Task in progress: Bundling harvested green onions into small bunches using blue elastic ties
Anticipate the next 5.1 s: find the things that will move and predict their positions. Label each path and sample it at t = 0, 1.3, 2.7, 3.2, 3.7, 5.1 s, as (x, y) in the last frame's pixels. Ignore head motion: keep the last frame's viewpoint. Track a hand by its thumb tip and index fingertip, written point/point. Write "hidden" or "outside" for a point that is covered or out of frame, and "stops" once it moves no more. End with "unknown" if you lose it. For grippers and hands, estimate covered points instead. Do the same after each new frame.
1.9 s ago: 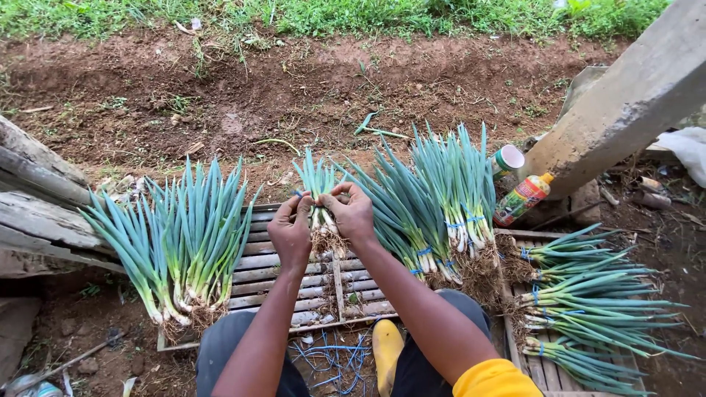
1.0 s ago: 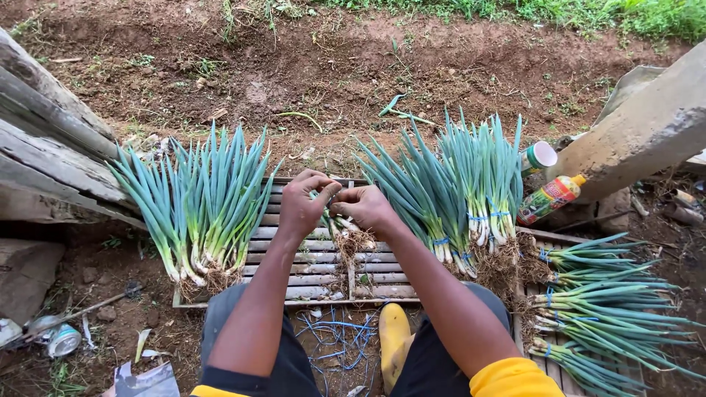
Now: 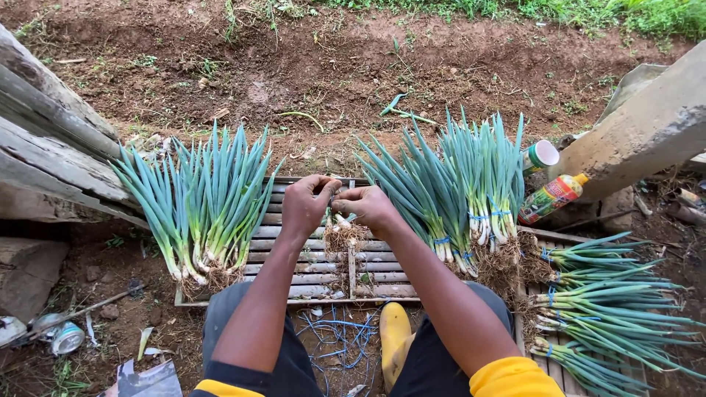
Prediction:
small bunch of green onions: (341, 223) (344, 176) (340, 160) (345, 154) (340, 148) (335, 138)
left hand: (336, 183)/(335, 186) (342, 197)/(339, 193) (342, 188)/(343, 186) (346, 186)/(346, 184) (342, 184)/(342, 185) (340, 183)/(339, 185)
right hand: (334, 207)/(334, 202) (345, 188)/(342, 186) (340, 188)/(339, 180) (348, 181)/(345, 180) (350, 176)/(347, 175) (351, 185)/(348, 182)

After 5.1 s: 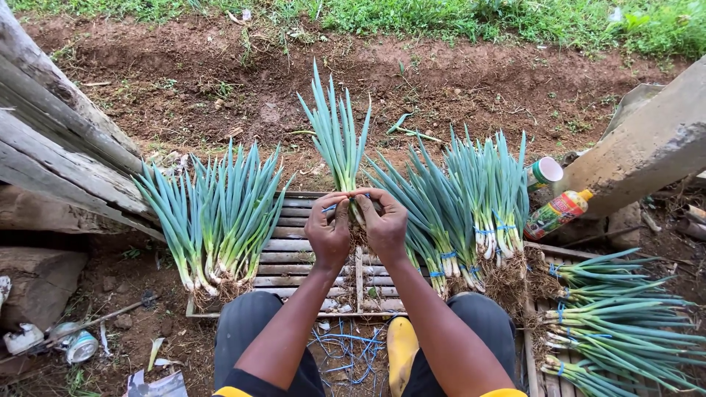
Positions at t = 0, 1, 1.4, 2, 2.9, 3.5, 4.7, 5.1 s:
small bunch of green onions: (343, 154) (356, 175) (355, 192) (347, 225) (338, 263) stops
left hand: (348, 196)/(346, 199) (354, 201)/(350, 196) (359, 207)/(356, 204) (353, 225)/(352, 222) (343, 262)/(338, 257) (341, 265)/(338, 262) (321, 268)/(321, 271) (332, 270)/(327, 273)
right hand: (358, 198)/(355, 196) (357, 199)/(361, 197) (357, 205)/(356, 201) (352, 221)/(356, 205) (343, 266)/(346, 255) (341, 266)/(346, 261) (343, 271)/(340, 265) (342, 274)/(343, 268)

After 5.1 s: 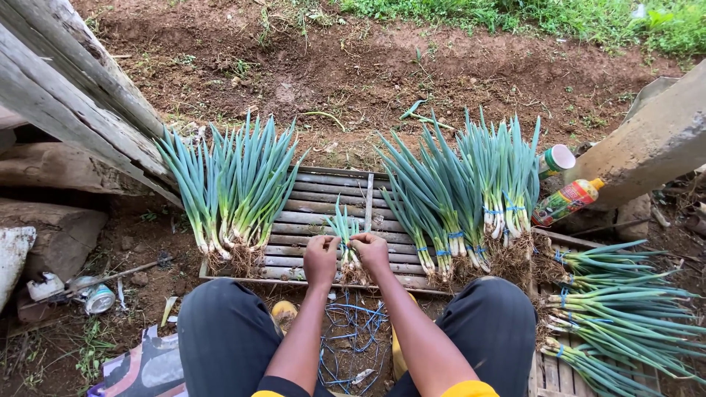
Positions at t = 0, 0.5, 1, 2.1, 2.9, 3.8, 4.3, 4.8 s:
left hand: (340, 239)/(335, 243) (350, 241)/(346, 244) (347, 241)/(342, 244) (348, 244)/(347, 245) (346, 254)/(346, 246) stops

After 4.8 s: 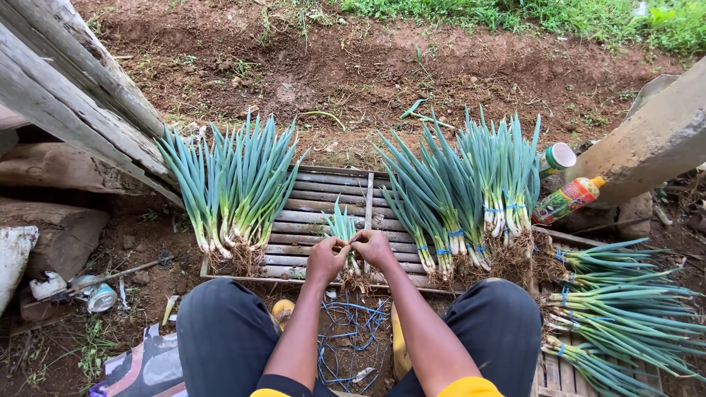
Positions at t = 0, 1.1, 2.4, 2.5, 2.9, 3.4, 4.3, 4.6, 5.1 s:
small bunch of green onions: (344, 237) (343, 233) (338, 163) (339, 155) (338, 145) (342, 129) (352, 131) stops
left hand: (348, 250)/(347, 250) (344, 243)/(346, 243) (333, 203)/(337, 206) (330, 200)/(335, 202) (328, 197)/(334, 199) (343, 201)/(347, 202) (347, 205)/(350, 203) (341, 201)/(346, 202) (333, 203)/(342, 206)
right hand: (354, 246)/(351, 244) (348, 247)/(351, 235) (341, 206)/(345, 204) (342, 202)/(348, 202) (344, 204)/(343, 202) (350, 203)/(350, 199) (358, 208)/(358, 206) stops

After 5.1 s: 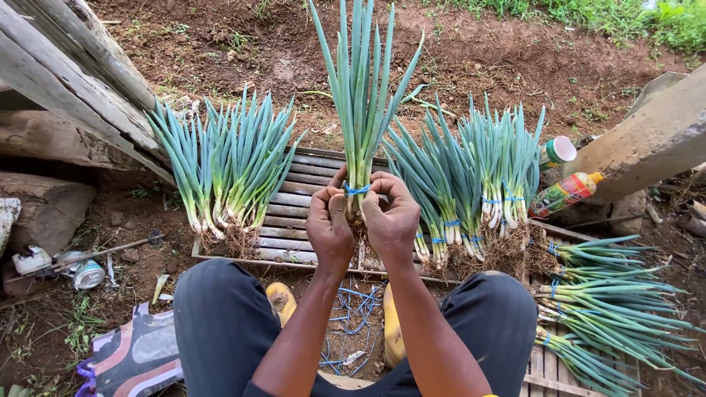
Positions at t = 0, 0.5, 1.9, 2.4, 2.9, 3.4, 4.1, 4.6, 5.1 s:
small bunch of green onions: (360, 116) (357, 116) (406, 138) (396, 135) (510, 116) (525, 141) (501, 145) (490, 159) (490, 159)
blue elastic tie: (356, 190) (355, 188) (386, 198) (375, 199) (480, 151) hidden hidden (485, 174) (485, 174)
left hand: (338, 191)/(347, 194) (335, 193)/(342, 194) (368, 203)/(357, 186) (393, 215)/(372, 181) (381, 210)/(370, 184) (378, 201)/(375, 188) (369, 206)/(365, 196) (371, 207)/(364, 196) (319, 205)/(320, 205)
right hand: (369, 197)/(367, 195) (373, 191)/(368, 188) (404, 175)/(385, 171) (377, 186)/(381, 171) (483, 139)/(498, 130) (503, 166)/(522, 160) (486, 180)/(495, 166) (512, 160)/(520, 156) (439, 114)/(433, 117)

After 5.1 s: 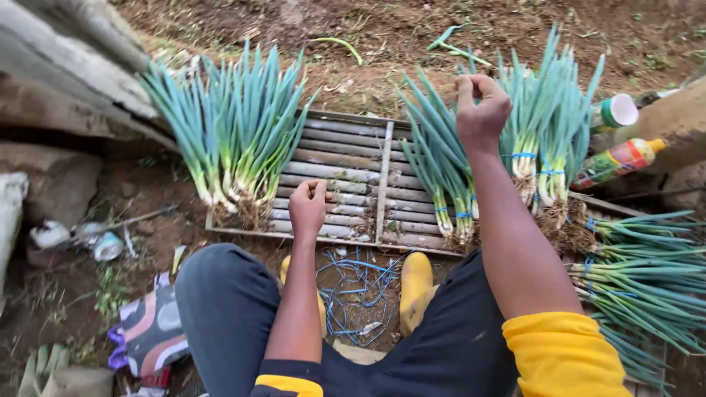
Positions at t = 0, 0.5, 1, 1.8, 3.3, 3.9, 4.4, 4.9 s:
blue elastic tie: hidden hidden hidden hidden hidden (347, 261) (373, 252) (379, 195)
left hand: (323, 186)/(325, 185) (321, 228)/(320, 227) (368, 261)/(352, 254) (326, 249)/(321, 239) (346, 284)/(343, 284) (350, 260)/(349, 263) (363, 244)/(364, 245) (363, 192)/(363, 192)
right hand: (463, 81)/(455, 85) (392, 111)/(385, 107) (459, 129)/(453, 123) (408, 161)/(407, 151) (410, 158)/(412, 156) (414, 159)/(416, 156) (413, 161)/(416, 159) (395, 188)/(387, 155)

